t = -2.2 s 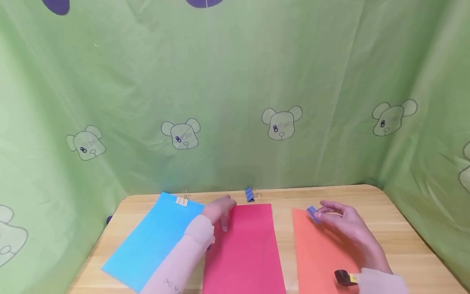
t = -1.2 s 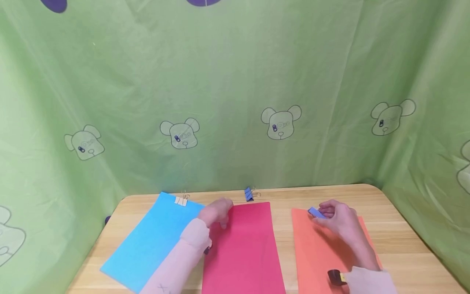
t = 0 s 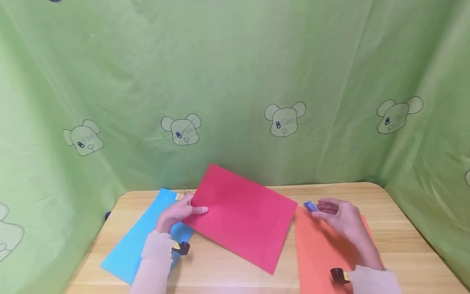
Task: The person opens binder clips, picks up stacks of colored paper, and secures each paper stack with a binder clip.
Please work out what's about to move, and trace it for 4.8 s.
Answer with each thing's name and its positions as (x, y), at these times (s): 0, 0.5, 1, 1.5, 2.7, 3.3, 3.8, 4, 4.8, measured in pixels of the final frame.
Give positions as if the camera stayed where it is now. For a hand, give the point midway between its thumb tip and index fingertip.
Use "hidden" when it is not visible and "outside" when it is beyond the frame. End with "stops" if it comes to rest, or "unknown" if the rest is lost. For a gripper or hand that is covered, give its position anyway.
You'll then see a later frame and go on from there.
red paper stack: (242, 215) (244, 194) (246, 197) (247, 194) (241, 197) (242, 202) (243, 197) (238, 212) (233, 214)
left hand: (219, 207) (225, 201) (228, 202) (230, 204) (225, 208) (225, 210) (224, 205) (226, 208) (224, 210)
right hand: (324, 205) (328, 205) (328, 206) (327, 204) (330, 198) stops

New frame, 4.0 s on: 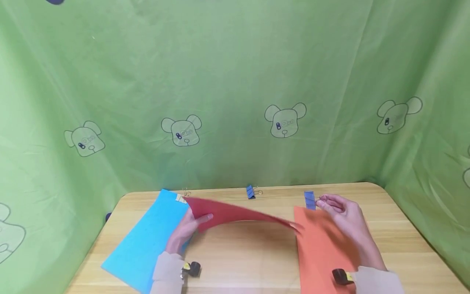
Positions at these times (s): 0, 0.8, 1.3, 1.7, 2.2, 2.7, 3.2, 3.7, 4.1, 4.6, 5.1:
red paper stack: (239, 212) (233, 215) (239, 200) (241, 202) (244, 205) (245, 208) stops
blue binder clip: (310, 200) (310, 200) (310, 200) (310, 200) (309, 199) (305, 201) (302, 203) (300, 204) (299, 204) (297, 204) (295, 204)
right hand: (330, 197) (330, 197) (331, 197) (331, 197) (330, 198) (325, 200) (323, 201) (321, 201) (320, 201) (318, 201) (316, 201)

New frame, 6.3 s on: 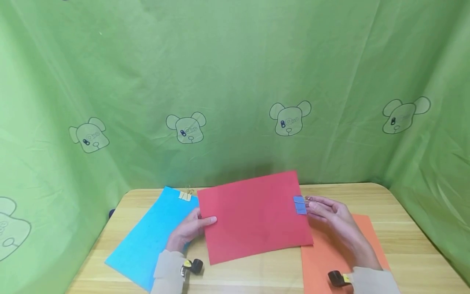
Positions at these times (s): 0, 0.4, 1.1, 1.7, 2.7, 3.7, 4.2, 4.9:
red paper stack: (254, 216) (260, 231) (261, 243) (260, 253) (246, 255) (236, 248) stops
blue binder clip: (300, 205) (300, 208) (292, 213) (280, 218) (256, 221) (240, 205) stops
left hand: (231, 214) (231, 216) (240, 228) (250, 229) (235, 225) (226, 219) stops
right hand: (320, 200) (319, 199) (308, 202) (294, 205) (275, 207) (271, 185) (269, 185) (274, 183)

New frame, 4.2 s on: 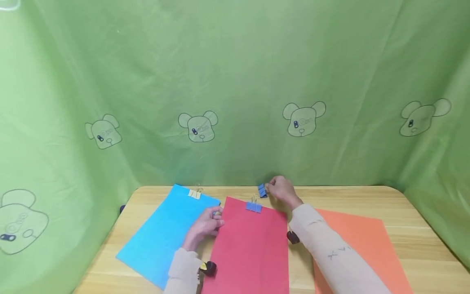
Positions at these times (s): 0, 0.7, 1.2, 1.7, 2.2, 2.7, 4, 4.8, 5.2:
orange paper stack: (365, 244) (365, 244) (365, 244) (365, 244) (365, 244) (365, 244) (365, 244) (383, 248) (383, 245)
blue binder clip: (263, 191) (268, 190) (285, 195) (309, 206) (339, 207) (357, 216) (378, 230) (377, 233) (378, 234)
left hand: (236, 218) (235, 215) (234, 209) (234, 205) (242, 206) (259, 211) (328, 226) (345, 224) (341, 225)
right hand: (279, 186) (284, 184) (300, 189) (324, 203) (354, 205) (372, 212) (391, 220) (390, 223) (391, 225)

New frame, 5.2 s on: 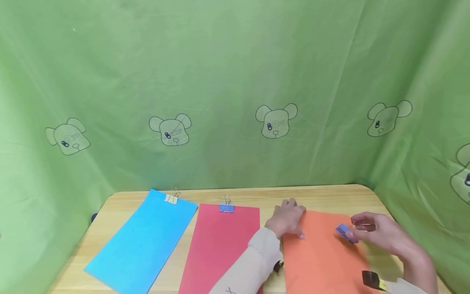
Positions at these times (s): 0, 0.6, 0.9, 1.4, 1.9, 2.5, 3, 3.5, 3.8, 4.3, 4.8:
orange paper stack: (325, 252) (330, 254) (329, 252) (329, 247) (329, 247) (335, 256) (334, 244) (301, 221) (284, 218) (249, 212) (234, 203)
blue binder clip: (346, 233) (346, 234) (347, 233) (347, 233) (348, 232) (350, 232) (352, 230) (345, 224) (341, 217) (334, 212) (335, 207)
left hand: (315, 224) (296, 216) (293, 215) (291, 217) (290, 213) (298, 210) (286, 207) (268, 211) (256, 211) (231, 212) (217, 209)
right hand: (359, 223) (360, 225) (361, 225) (361, 224) (362, 224) (364, 226) (366, 223) (366, 215) (362, 211) (354, 205) (353, 206)

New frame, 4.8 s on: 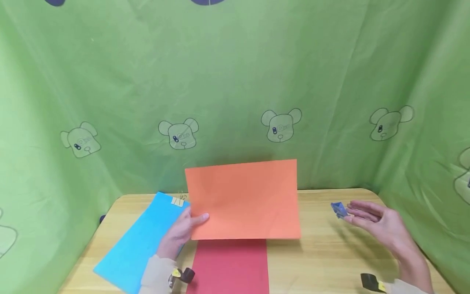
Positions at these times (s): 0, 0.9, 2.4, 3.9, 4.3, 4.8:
orange paper stack: (245, 202) (245, 205) (248, 210) (248, 210) (252, 210) (262, 229)
blue binder clip: (339, 210) (328, 204) (310, 208) (299, 209) (302, 209) (309, 209)
left hand: (224, 211) (221, 212) (224, 217) (224, 216) (227, 218) (238, 225)
right hand: (357, 209) (351, 203) (332, 206) (322, 206) (324, 205) (331, 199)

